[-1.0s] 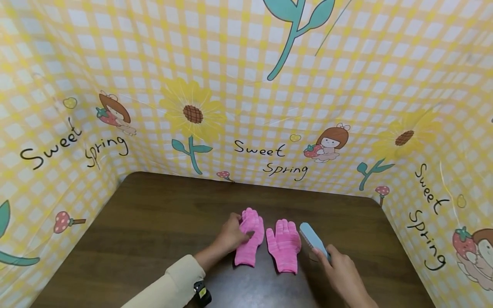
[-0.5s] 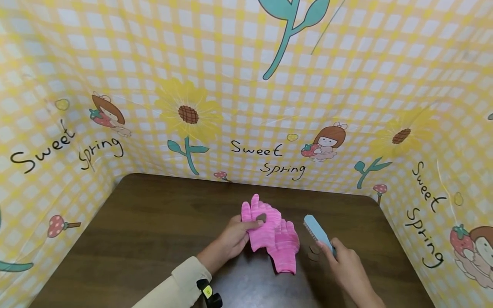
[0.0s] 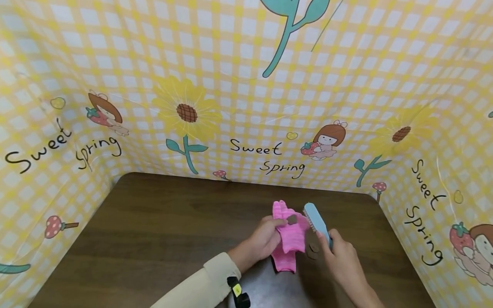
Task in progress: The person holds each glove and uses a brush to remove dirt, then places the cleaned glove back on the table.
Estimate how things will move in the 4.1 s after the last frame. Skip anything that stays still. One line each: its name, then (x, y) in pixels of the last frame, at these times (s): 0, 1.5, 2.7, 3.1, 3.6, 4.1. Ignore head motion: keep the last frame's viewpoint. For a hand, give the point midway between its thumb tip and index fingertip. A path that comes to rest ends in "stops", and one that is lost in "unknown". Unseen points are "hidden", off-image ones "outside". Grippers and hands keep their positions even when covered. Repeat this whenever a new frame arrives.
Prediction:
pink knit glove: (291, 228) (309, 234) (309, 231) (304, 229) (301, 228) (306, 228)
left hand: (281, 216) (296, 224) (293, 225) stops

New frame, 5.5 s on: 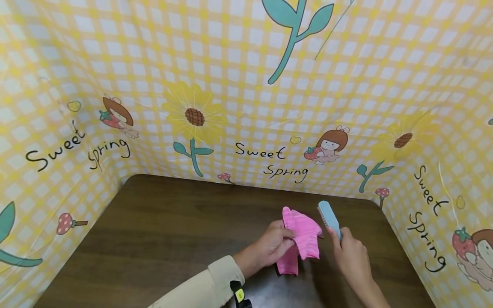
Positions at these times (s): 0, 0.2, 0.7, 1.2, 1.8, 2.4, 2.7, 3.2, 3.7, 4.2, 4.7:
light blue brush: (330, 220) (308, 230) (315, 226) (324, 223) (305, 231) (319, 225) (326, 222) (309, 228) (318, 225) (321, 222) (315, 230)
right hand: (322, 233) (306, 242) (312, 240) (321, 235) (304, 244) (316, 237) (321, 234) (306, 242) (314, 238) (315, 237) (312, 243)

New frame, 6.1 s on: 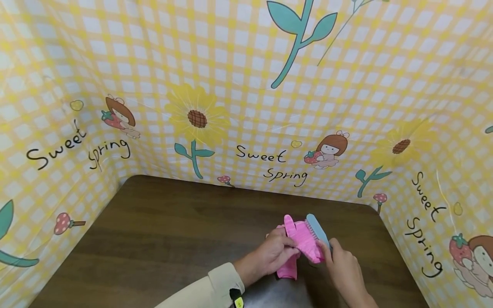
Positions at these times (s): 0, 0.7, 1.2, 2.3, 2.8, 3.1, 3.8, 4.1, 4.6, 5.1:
light blue brush: (317, 233) (308, 232) (314, 232) (307, 236) (319, 232) (326, 229) (311, 233) (319, 232) (327, 222) (292, 229)
right hand: (315, 245) (308, 245) (312, 246) (305, 250) (316, 246) (321, 242) (310, 247) (316, 245) (316, 238) (285, 249)

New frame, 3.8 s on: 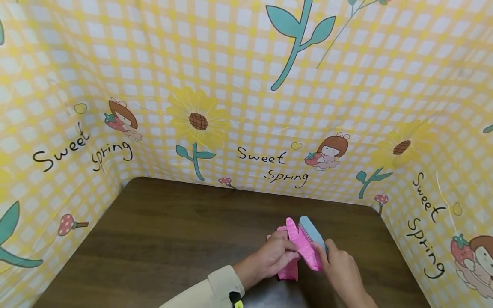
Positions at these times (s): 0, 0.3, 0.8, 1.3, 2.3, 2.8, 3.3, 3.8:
pink knit glove: (303, 245) (308, 246) (302, 244) (298, 246) (307, 245) (306, 236) (303, 235) (301, 239)
light blue brush: (312, 234) (319, 233) (328, 223) (293, 230) (304, 223) (337, 215) (331, 216) (328, 216)
brown dirt flake: hidden hidden hidden hidden hidden (315, 231) (308, 234) (305, 236)
left hand: (292, 238) (294, 240) (290, 234) (289, 229) (293, 231) (291, 231) (295, 227) (294, 228)
right hand: (311, 248) (317, 246) (317, 239) (286, 250) (302, 243) (314, 234) (308, 236) (309, 233)

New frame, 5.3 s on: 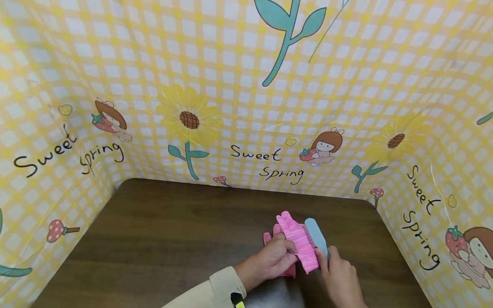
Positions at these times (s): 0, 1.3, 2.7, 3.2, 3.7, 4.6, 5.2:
pink knit glove: (300, 241) (294, 244) (292, 238) (290, 236) (290, 231) (291, 235) (291, 236)
light blue brush: (317, 237) (301, 237) (306, 226) (302, 225) (292, 231) (315, 218) (306, 225)
left hand: (289, 237) (287, 239) (282, 235) (282, 232) stops
right hand: (313, 253) (301, 251) (302, 241) (299, 239) (290, 246) (308, 233) (302, 240)

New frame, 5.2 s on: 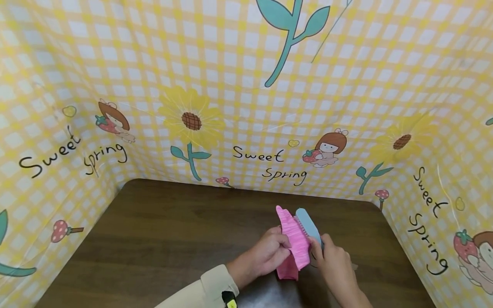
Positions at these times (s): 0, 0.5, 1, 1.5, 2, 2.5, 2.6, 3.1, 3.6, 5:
pink knit glove: (294, 238) (296, 238) (294, 240) (296, 239) (293, 239) (293, 238) (293, 238) (295, 238) (293, 239) (225, 252)
light blue brush: (309, 228) (315, 220) (303, 231) (311, 229) (301, 230) (306, 227) (306, 228) (315, 220) (296, 232) hidden
left hand: (287, 231) (286, 235) (286, 233) (287, 234) (285, 233) (285, 234) (286, 234) (283, 234) (283, 235) (210, 236)
right hand: (305, 242) (310, 237) (302, 247) (310, 244) (301, 246) (303, 245) (305, 245) (309, 236) (296, 247) (332, 249)

